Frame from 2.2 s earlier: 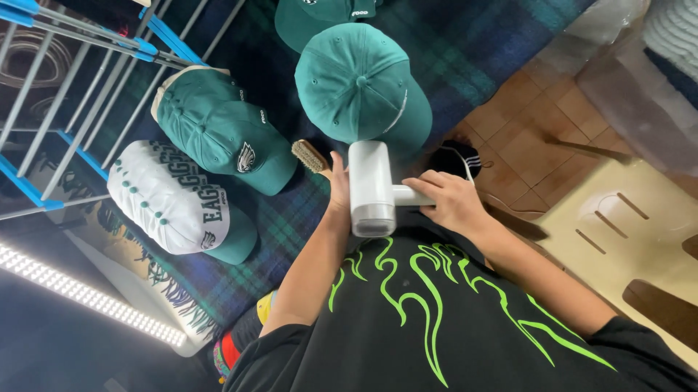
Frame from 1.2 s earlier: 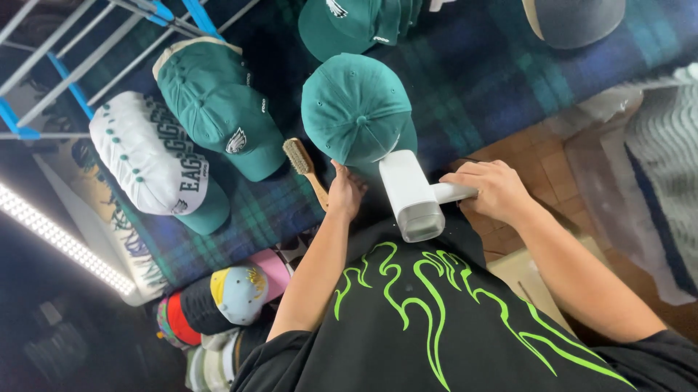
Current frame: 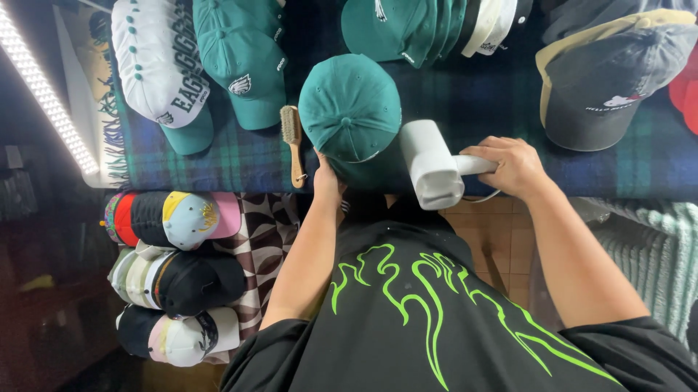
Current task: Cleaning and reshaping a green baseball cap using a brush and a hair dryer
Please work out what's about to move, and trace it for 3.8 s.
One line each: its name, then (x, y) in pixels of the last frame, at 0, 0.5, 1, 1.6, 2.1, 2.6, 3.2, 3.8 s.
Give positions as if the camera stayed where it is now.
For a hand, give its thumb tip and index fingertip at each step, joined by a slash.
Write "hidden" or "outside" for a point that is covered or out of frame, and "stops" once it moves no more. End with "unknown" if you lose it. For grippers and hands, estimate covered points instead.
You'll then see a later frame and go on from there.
white hair dryer: (432, 164) (483, 109) (479, 102) stops
green baseball cap: (350, 117) (350, 121) (356, 118) (345, 108) (283, 134) (296, 173) (400, 125) (481, 100)
left hand: (316, 143)/(337, 164) (316, 155)/(337, 157) (317, 150)/(336, 144) (296, 134)/(304, 141) (263, 138)/(264, 142) (295, 148)/(299, 135) (370, 108)/(349, 98) (456, 97)/(421, 78)
right hand: (477, 177)/(465, 153) (475, 158)/(474, 147) (492, 157)/(508, 129) (417, 119)/(425, 77) (281, 135)/(299, 88) (282, 235)/(299, 220) (422, 144)/(437, 144) (506, 121)/(507, 105)

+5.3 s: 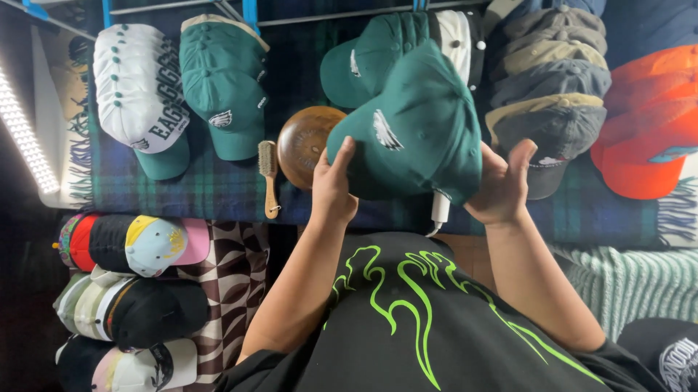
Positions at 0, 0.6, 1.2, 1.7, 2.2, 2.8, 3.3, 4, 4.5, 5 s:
green baseball cap: (410, 128) (295, 15) (362, 72) (375, 73) (374, 76) (374, 75) (363, 67) stops
green baseball cap: (227, 111) (227, 111) (227, 111) (227, 111) (227, 111) (227, 111) (227, 111) (242, 114) (209, 101) (318, 164)
left hand: (352, 131)/(350, 136) (241, 52)/(246, 47) (336, 75)/(326, 79) (343, 77)/(327, 80) (342, 87)/(327, 85) (337, 91)/(324, 84) (314, 84)/(310, 81) (230, 140)/(217, 139) (182, 138)/(179, 121) (257, 152)/(256, 134)
right hand: (533, 153)/(457, 132) (363, 62)/(354, 21) (389, 76)/(403, 61) (408, 90)/(415, 83) (389, 119)/(402, 122) (388, 117)/(393, 116) (369, 82)/(373, 73) (255, 129)/(283, 119) (246, 114)/(238, 114) (344, 120)/(325, 123)

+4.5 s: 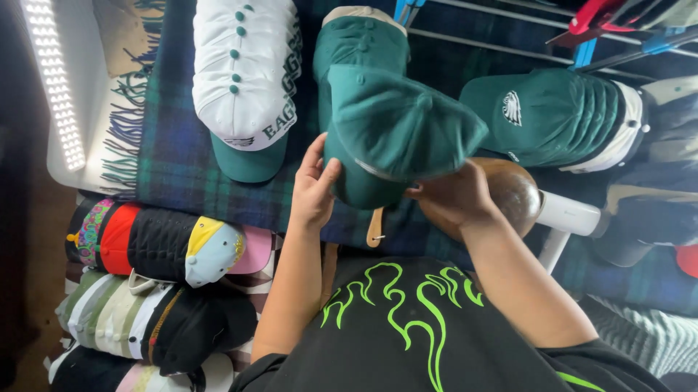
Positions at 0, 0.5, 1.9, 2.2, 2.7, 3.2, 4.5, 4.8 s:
green baseball cap: (399, 133) (507, 227) (464, 199) (477, 210) (477, 203) (494, 212) (475, 202) (469, 201)
left hand: (334, 160)/(325, 136) (461, 210)/(459, 188) (426, 234)/(415, 229) (458, 252)/(416, 234) (438, 237)/(408, 218) (458, 199)/(466, 179) (425, 221)/(423, 206) (420, 221)/(420, 220)
right hand: (440, 158)/(435, 158) (523, 179)/(491, 173) (492, 146)/(481, 141) (535, 158)/(513, 153) (549, 183)/(531, 161) (542, 203)/(539, 173) (469, 247)/(502, 228) (454, 252)/(495, 236)

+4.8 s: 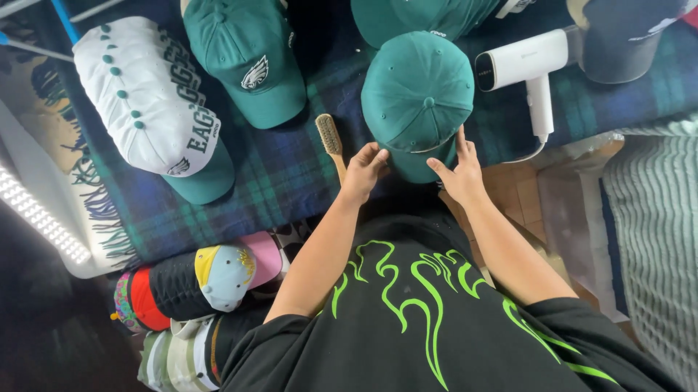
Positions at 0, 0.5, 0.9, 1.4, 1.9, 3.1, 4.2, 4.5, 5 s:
wooden brush: (332, 145) (332, 145) (332, 145) (332, 145) (332, 145) (334, 146) (474, 9) (457, 5) (452, 69)
left hand: (386, 150)/(387, 149) (365, 90)/(369, 68) (371, 89)/(371, 66) (410, 60)/(413, 39) (371, 63)/(390, 49) (351, 166)/(333, 162) (402, 155)/(374, 125) (406, 157)/(376, 128) (404, 176)/(381, 147)
right hand: (430, 161)/(463, 123) (500, 71)/(489, 41) (474, 74)/(464, 47) (423, 52)/(401, 33) (439, 21)/(413, 35) (454, 136)/(445, 139) (509, 27)/(495, 11) (502, 11)/(478, 1) (513, 73)/(486, 59)

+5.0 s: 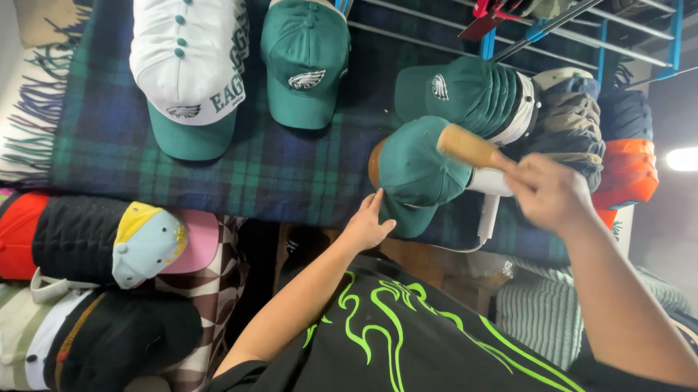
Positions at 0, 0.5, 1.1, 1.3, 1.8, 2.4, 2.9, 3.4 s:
green baseball cap: (421, 172) (425, 175) (422, 177) (425, 171) (425, 170) (421, 169) (410, 172) (408, 166)
wooden brush: (480, 152) (478, 133) (439, 171) (412, 135) (396, 159) (529, 128) (498, 146) (467, 194)
left hand: (394, 219)/(379, 189) (398, 220)/(380, 193) (395, 223)/(376, 199) (396, 220)/(376, 196) (396, 222)/(376, 208) (398, 219)/(376, 207) (392, 217)/(372, 209) (389, 220)/(369, 212)
right hand: (510, 176)/(498, 159) (496, 156)/(482, 142) (459, 157)/(429, 156) (431, 115)/(431, 115) (390, 136)/(382, 133) (525, 135)/(515, 122) (482, 165)/(474, 161) (464, 203)/(442, 198)

